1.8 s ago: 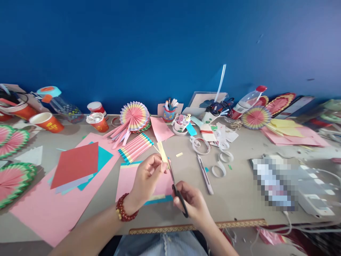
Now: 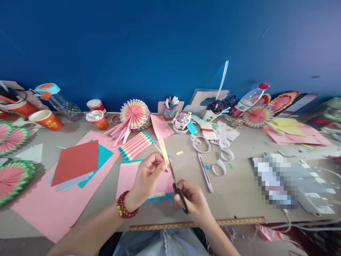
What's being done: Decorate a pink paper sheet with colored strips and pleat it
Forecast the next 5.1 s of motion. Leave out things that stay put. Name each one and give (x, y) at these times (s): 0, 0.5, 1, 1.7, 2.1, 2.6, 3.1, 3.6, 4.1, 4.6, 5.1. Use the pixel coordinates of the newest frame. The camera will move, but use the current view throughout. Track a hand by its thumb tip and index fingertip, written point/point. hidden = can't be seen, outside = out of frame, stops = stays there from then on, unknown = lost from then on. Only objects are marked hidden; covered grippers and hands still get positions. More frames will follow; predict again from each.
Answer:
left hand: (167, 161)/(165, 168) (167, 161)/(165, 168) (167, 160)/(164, 168) (167, 161)/(165, 168) (168, 162)/(166, 170) (170, 164)/(166, 172) (171, 164)/(167, 172) (171, 164)/(167, 173) stops

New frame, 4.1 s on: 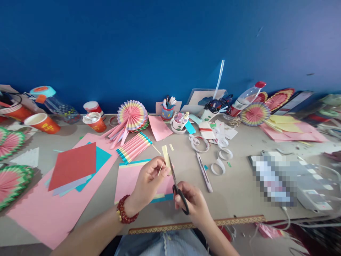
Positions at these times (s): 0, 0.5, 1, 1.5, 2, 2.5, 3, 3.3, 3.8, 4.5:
black-handled scissors: (176, 186) (177, 186) (176, 186) (176, 186) (176, 185) (186, 160) stops
yellow paper strip: (166, 156) (167, 157) (167, 157) (166, 157) (167, 157) (160, 150) (169, 155) (169, 165) (173, 187) (182, 187)
left hand: (169, 167)/(166, 176) (170, 167)/(167, 176) (170, 168)/(167, 176) (169, 167)/(166, 176) (170, 166)/(166, 175) (162, 156)/(159, 162) (163, 162)/(162, 163) (165, 169)/(167, 171) (167, 188)/(168, 189) (176, 190)/(174, 194)
right hand: (174, 195)/(179, 201) (174, 194)/(179, 200) (173, 194)/(178, 200) (173, 194)/(179, 201) (172, 193)/(179, 199) (188, 166)/(194, 164) (186, 152)/(186, 150) (173, 170)/(165, 167) (181, 187)/(178, 188) (187, 186)/(181, 180)

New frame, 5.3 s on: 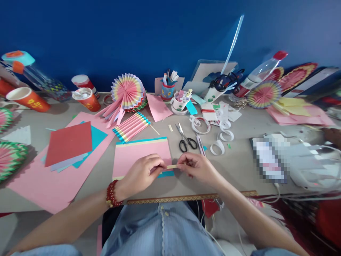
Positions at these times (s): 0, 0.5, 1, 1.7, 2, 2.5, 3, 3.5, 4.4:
left hand: (163, 167)/(165, 170) (157, 178)/(163, 175) (155, 179)/(162, 175) (155, 180)/(163, 174) (156, 181)/(165, 173) (156, 181)/(166, 173) (153, 181)/(164, 176) (152, 181)/(164, 176) (159, 181)/(162, 176)
right hand: (177, 165)/(179, 167) (174, 169)/(179, 170) (174, 169)/(175, 169) (173, 168)/(174, 170) (173, 169)/(174, 170) (175, 170)/(174, 170) (178, 169)/(175, 171) (178, 170)/(175, 171) (178, 180)/(170, 171)

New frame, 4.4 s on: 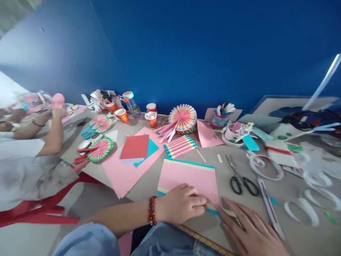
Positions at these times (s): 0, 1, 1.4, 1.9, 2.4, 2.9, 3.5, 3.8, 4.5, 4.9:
yellow paper strip: (221, 210) (218, 209) (216, 204) (213, 203) (202, 199) (209, 200) (207, 202) stops
left hand: (202, 213)/(205, 209) (203, 231)/(210, 209) (198, 217)/(208, 206) (199, 211)/(209, 205) (205, 203)/(206, 197) (201, 198)/(209, 204) (200, 200)/(207, 205) stops
right hand: (227, 226)/(216, 209) (236, 223)/(222, 209) (228, 213)/(220, 198) (219, 205)/(219, 207) (212, 196)/(209, 202) (222, 207)/(210, 203) (219, 210)/(209, 204) (218, 210)/(209, 203) (220, 210)/(209, 202) (219, 214)/(208, 202)

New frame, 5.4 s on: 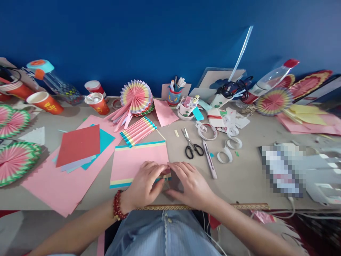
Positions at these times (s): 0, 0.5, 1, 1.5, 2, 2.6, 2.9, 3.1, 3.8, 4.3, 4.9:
yellow paper strip: (166, 176) (174, 175) (171, 174) (170, 174) (171, 175) (177, 177) (183, 159) (183, 130) (178, 130) stops
pink sheet with blue and yellow borders: (140, 162) (140, 162) (140, 162) (140, 162) (140, 162) (140, 162) (140, 162) (140, 162) (140, 162) (140, 162) (147, 164)
left hand: (163, 179)/(170, 168) (164, 181)/(174, 174) (164, 181)/(172, 176) (160, 180)/(171, 175) (162, 180)/(171, 176) (162, 180)/(172, 175) (159, 179)/(170, 174) (158, 178)/(170, 174) (163, 181)/(175, 174) (164, 160)/(175, 147) (139, 178)/(147, 165)
right hand: (168, 187)/(168, 164) (178, 173)/(174, 168) (178, 172)/(175, 171) (177, 172)/(175, 172) (179, 172)/(175, 171) (183, 175)/(179, 174) (188, 157)/(185, 158) (189, 138)/(186, 128) (184, 156)/(186, 161) (172, 150)/(175, 158) (183, 175)/(167, 162)

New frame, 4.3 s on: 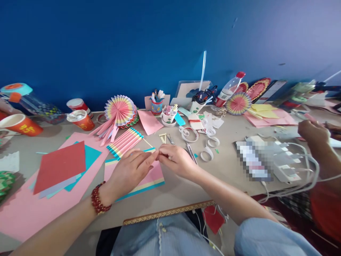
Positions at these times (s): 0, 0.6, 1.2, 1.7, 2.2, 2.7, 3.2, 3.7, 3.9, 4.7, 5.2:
pink sheet with blue and yellow borders: (135, 174) (135, 173) (132, 174) (133, 174) (133, 173) (134, 174) (143, 173) stops
left hand: (151, 165)/(159, 151) (129, 188)/(136, 174) (146, 210)/(151, 182) (151, 211)/(156, 181) (152, 211)/(156, 183) (148, 190)/(153, 178) (138, 192)/(143, 193) (125, 194)/(135, 187) (115, 195)/(125, 188) (112, 194)/(119, 188) (116, 197)/(121, 189)
right hand: (157, 155)/(161, 162) (171, 177)/(155, 168) (167, 182)/(154, 181) (166, 179)/(155, 178) (167, 177)/(155, 175) (167, 175)/(161, 177) (175, 177)/(166, 176) (175, 176)/(166, 174) (175, 176)/(165, 174) (175, 173)/(163, 170) (176, 169)/(168, 168)

